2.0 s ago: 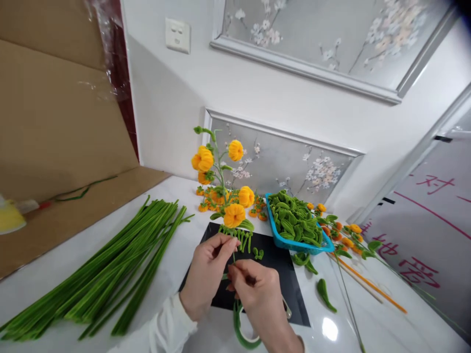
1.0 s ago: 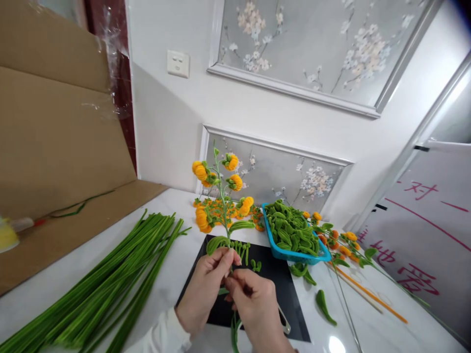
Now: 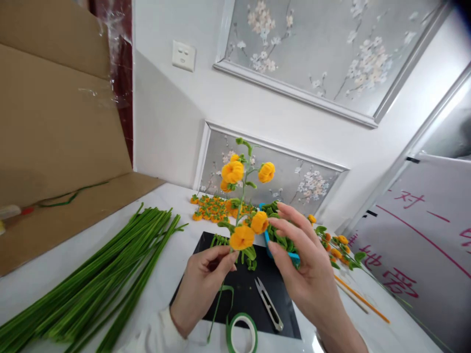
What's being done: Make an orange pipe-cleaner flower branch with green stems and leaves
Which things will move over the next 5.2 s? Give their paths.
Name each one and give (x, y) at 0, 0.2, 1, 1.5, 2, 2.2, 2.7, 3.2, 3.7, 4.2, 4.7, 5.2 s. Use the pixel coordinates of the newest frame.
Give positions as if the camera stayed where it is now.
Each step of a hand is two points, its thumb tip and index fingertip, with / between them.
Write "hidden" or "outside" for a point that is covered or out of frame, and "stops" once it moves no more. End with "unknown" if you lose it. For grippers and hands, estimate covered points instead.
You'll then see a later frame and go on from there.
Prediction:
orange pipe-cleaner flower branch: (242, 204) (245, 207) (261, 213) (261, 213) (248, 211) (246, 208) (251, 210) (250, 207) (259, 211) (264, 209) (254, 209) (254, 208)
left hand: (238, 255)/(236, 269) (241, 258)/(237, 274) (239, 266)/(237, 284) (243, 268)/(240, 287) (243, 259)/(237, 278) (242, 258)/(236, 275) (244, 261)/(238, 277) (244, 260)/(237, 275) (242, 267)/(237, 279) (242, 267)/(241, 280) (243, 264)/(239, 279) (244, 262)/(238, 278)
right hand: (279, 243)/(269, 221) (271, 240)/(253, 220) (249, 237)/(234, 228) (250, 237)/(230, 220) (293, 236)/(287, 217) (280, 236)/(272, 223) (273, 227)/(260, 219) (263, 230)/(259, 208) (260, 238)/(248, 236) (259, 240)/(246, 236) (266, 239)/(255, 220) (291, 218)/(284, 212)

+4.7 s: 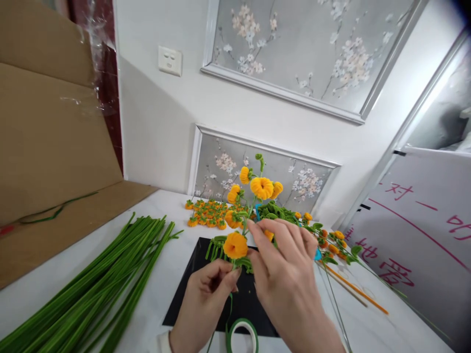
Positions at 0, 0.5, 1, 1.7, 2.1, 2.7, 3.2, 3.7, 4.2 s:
orange pipe-cleaner flower branch: (248, 214) (249, 211) (254, 218) (247, 216) (215, 199) (217, 197) (245, 187) (354, 178) (388, 206)
left hand: (240, 271)/(237, 286) (241, 268)/(235, 285) (243, 273)/(235, 297) (240, 266)/(234, 287) (218, 244)/(216, 261) (219, 242)/(219, 260) (228, 242)/(229, 234) unknown
right hand: (261, 243)/(249, 225) (285, 220)/(277, 214) (273, 209)/(259, 206) (269, 205)/(261, 188) (271, 231)/(269, 212) (212, 283)/(203, 292) (228, 265)/(220, 273) (365, 248)/(351, 245) (426, 256)/(415, 256)

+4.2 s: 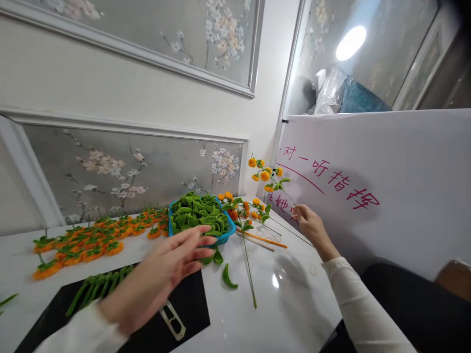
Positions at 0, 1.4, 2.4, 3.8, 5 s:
orange pipe-cleaner flower branch: (269, 180) (257, 210) (243, 230) stops
orange pipe-cleaner flower branch: hidden (247, 207) hidden (118, 221) (64, 260)
orange pipe-cleaner flower branch: (257, 206) (257, 206) (278, 181) (248, 233) (248, 233)
right hand: (297, 211)/(293, 212) (271, 235)/(271, 235) (292, 226)/(290, 227) (120, 302)/(121, 299) (49, 346)/(65, 303)

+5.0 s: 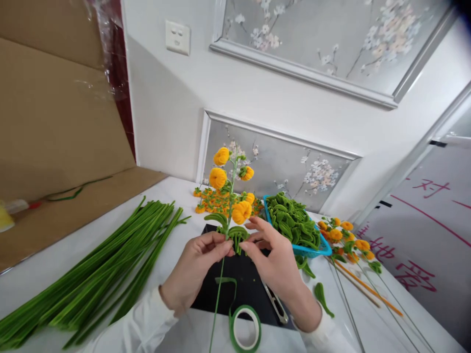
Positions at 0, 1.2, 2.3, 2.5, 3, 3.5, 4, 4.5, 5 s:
orange pipe-cleaner flower branch: (231, 196) (247, 209) (237, 195) (239, 195) (259, 211) (262, 221) (263, 221) (261, 215) (239, 193)
left hand: (234, 242)/(231, 249) (247, 255)/(240, 264) (236, 251)/(235, 265) (237, 252)/(237, 263) (252, 264)/(246, 283) (256, 272)/(244, 299) (255, 273)/(243, 299) (249, 266)/(243, 289) (239, 248)/(243, 256)
right hand: (243, 243)/(245, 223) (257, 238)/(242, 228) (278, 228)/(274, 215) (270, 226)/(265, 214) (276, 221)/(266, 215) (279, 225)/(264, 223) (281, 227)/(262, 226) (297, 223)/(287, 208) (301, 215)/(292, 203)

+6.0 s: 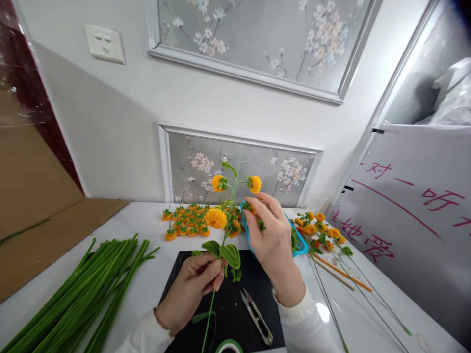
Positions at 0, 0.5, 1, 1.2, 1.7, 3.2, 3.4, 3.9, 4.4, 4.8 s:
orange pipe-cleaner flower branch: (231, 208) (236, 210) (235, 207) (237, 206) (230, 207) (203, 206) (207, 201) (215, 201) (208, 206) (215, 208)
left hand: (224, 260)/(219, 279) (229, 263)/(222, 283) (228, 263)/(219, 285) (228, 262)/(221, 282) (224, 267)/(217, 280) (213, 253)/(214, 261) (214, 255)/(215, 267) (219, 267)/(215, 285) (218, 257)/(219, 272) (223, 258)/(229, 273)
right hand: (253, 212)/(245, 200) (254, 210)/(247, 209) (252, 210)/(245, 208) (255, 209)/(253, 198) (287, 203)/(278, 197) (230, 243)/(225, 219) (234, 241)/(227, 215) (231, 235)/(220, 225) (235, 241)/(229, 216) (261, 221)/(255, 199)

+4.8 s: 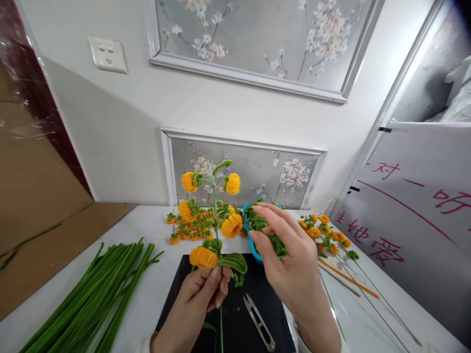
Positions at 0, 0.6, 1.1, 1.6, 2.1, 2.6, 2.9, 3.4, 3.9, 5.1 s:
orange pipe-cleaner flower branch: (216, 216) (226, 224) (230, 225) (219, 215) (200, 209) (196, 208) (204, 205) (238, 218) (248, 224) (221, 210)
left hand: (224, 267)/(230, 281) (230, 281)/(226, 311) (231, 284)/(227, 315) (225, 271)/(229, 292) (211, 253)/(219, 264) (209, 251)/(207, 266) (212, 253)/(208, 268) (233, 274)/(228, 288) (231, 276)/(229, 289) (225, 265)/(219, 281)
right hand: (260, 232)/(254, 210) (242, 242)/(234, 223) (247, 242)/(236, 233) (252, 249)/(254, 211) (247, 243)/(240, 227) (242, 246)/(235, 241) (246, 244)/(237, 238) (262, 223)/(254, 206) (257, 227)/(246, 227) (265, 226)/(254, 221)

